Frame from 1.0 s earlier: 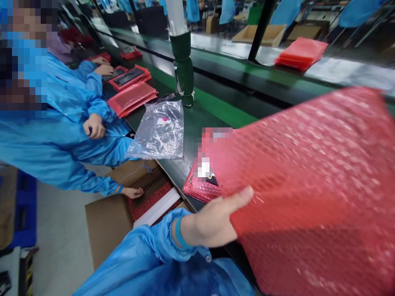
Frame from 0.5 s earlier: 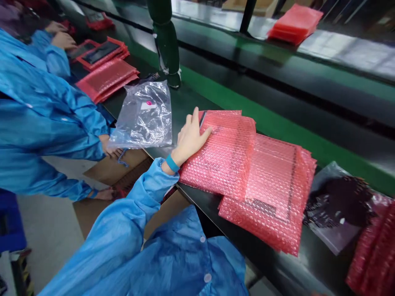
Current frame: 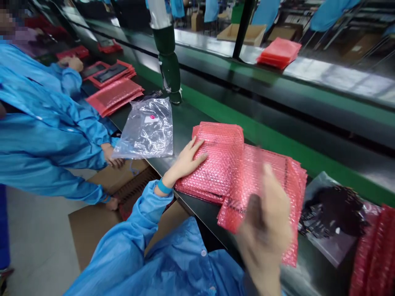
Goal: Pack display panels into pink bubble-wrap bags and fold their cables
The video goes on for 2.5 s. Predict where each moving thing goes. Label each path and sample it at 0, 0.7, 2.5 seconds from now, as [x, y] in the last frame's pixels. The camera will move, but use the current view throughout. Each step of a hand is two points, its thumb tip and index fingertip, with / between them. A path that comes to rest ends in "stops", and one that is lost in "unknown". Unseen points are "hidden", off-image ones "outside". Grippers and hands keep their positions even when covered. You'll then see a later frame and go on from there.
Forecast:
display panel: [262, 177] [211, 161] [209, 163]
left hand: [207, 154]/[203, 140] [199, 146]/[196, 133] [196, 149]/[196, 140]
right hand: [241, 195]/[240, 168] [226, 157]/[235, 144] [221, 162]/[224, 148]

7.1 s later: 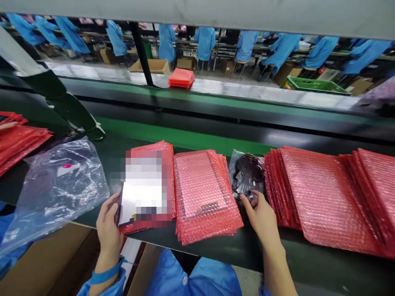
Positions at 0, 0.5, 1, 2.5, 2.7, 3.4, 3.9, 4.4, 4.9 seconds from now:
display panel: [143, 187] [144, 187] [149, 184] stops
black flex cable: hidden hidden hidden [250, 164] [235, 158] [149, 178] [149, 182] stops
left hand: [118, 203]/[119, 196] [118, 202]/[119, 194] [119, 203]/[124, 193] [137, 216]/[136, 211] [135, 216]/[136, 212] [134, 217]/[125, 209] [132, 217]/[123, 208] [133, 216]/[124, 208] [135, 216]/[126, 205]
right hand: [245, 193]/[251, 192] [247, 188]/[249, 195] [246, 184]/[251, 191] [247, 172]/[257, 178] [224, 166]/[233, 168] [119, 208]/[143, 204] [120, 206]/[142, 203] [118, 206]/[142, 204] [135, 206]/[148, 203]

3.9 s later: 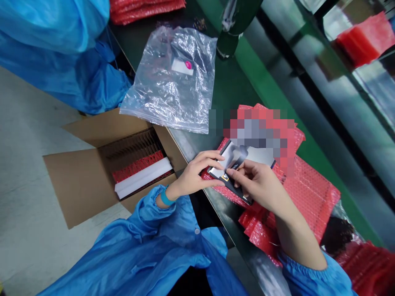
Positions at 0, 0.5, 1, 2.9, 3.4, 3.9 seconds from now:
left hand: [225, 186]/[223, 171] [225, 186]/[223, 171] [226, 186]/[226, 171] [237, 194]/[238, 166] [247, 170]/[240, 132] [256, 166]/[258, 127]

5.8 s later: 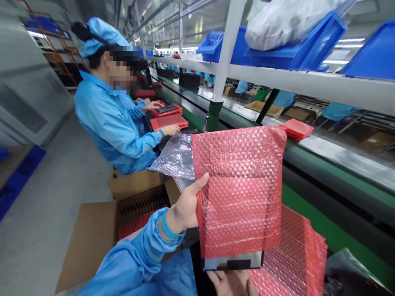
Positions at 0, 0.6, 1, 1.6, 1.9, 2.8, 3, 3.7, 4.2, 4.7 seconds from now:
pink bubble-wrap bag: [239, 191] [234, 195] [228, 200] stops
black flex cable: hidden hidden hidden hidden hidden hidden hidden [259, 200] [226, 191] [225, 190]
left hand: [211, 175]/[237, 188] [228, 172]/[229, 168] [223, 186]/[221, 174] [217, 180]/[221, 175] [218, 193]/[218, 180] [209, 213]/[214, 214] [210, 214]/[214, 214] [216, 214]/[216, 210] [215, 215]/[213, 202] [215, 215]/[213, 202]

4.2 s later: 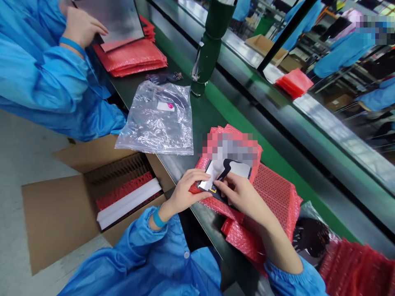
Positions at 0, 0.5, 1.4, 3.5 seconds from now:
pink bubble-wrap bag: [268, 206] [268, 206] [268, 206] [230, 210]
left hand: [212, 196]/[210, 181] [212, 196]/[210, 181] [211, 195]/[220, 183] [228, 246]/[248, 222]

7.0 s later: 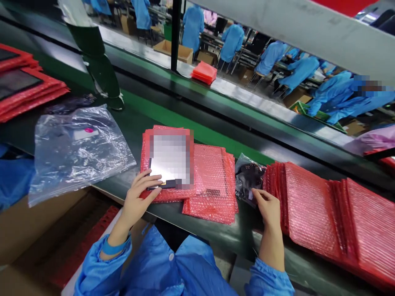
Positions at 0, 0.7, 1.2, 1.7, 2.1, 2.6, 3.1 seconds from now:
black flex cable: [252, 183] [256, 173] [171, 152] [160, 156] [160, 157] [161, 159] [161, 160]
left hand: [158, 188]/[161, 184] [159, 187]/[162, 183] [160, 185]/[161, 179] [160, 186]/[160, 177] [160, 186]/[160, 177] [160, 186]/[160, 176] [160, 186]/[164, 175]
right hand: [252, 189]/[252, 192] [259, 180]/[258, 183] [161, 170]/[170, 174] [159, 173]/[171, 177] [159, 173]/[170, 177] [161, 175]/[171, 177] [166, 177]/[172, 175]

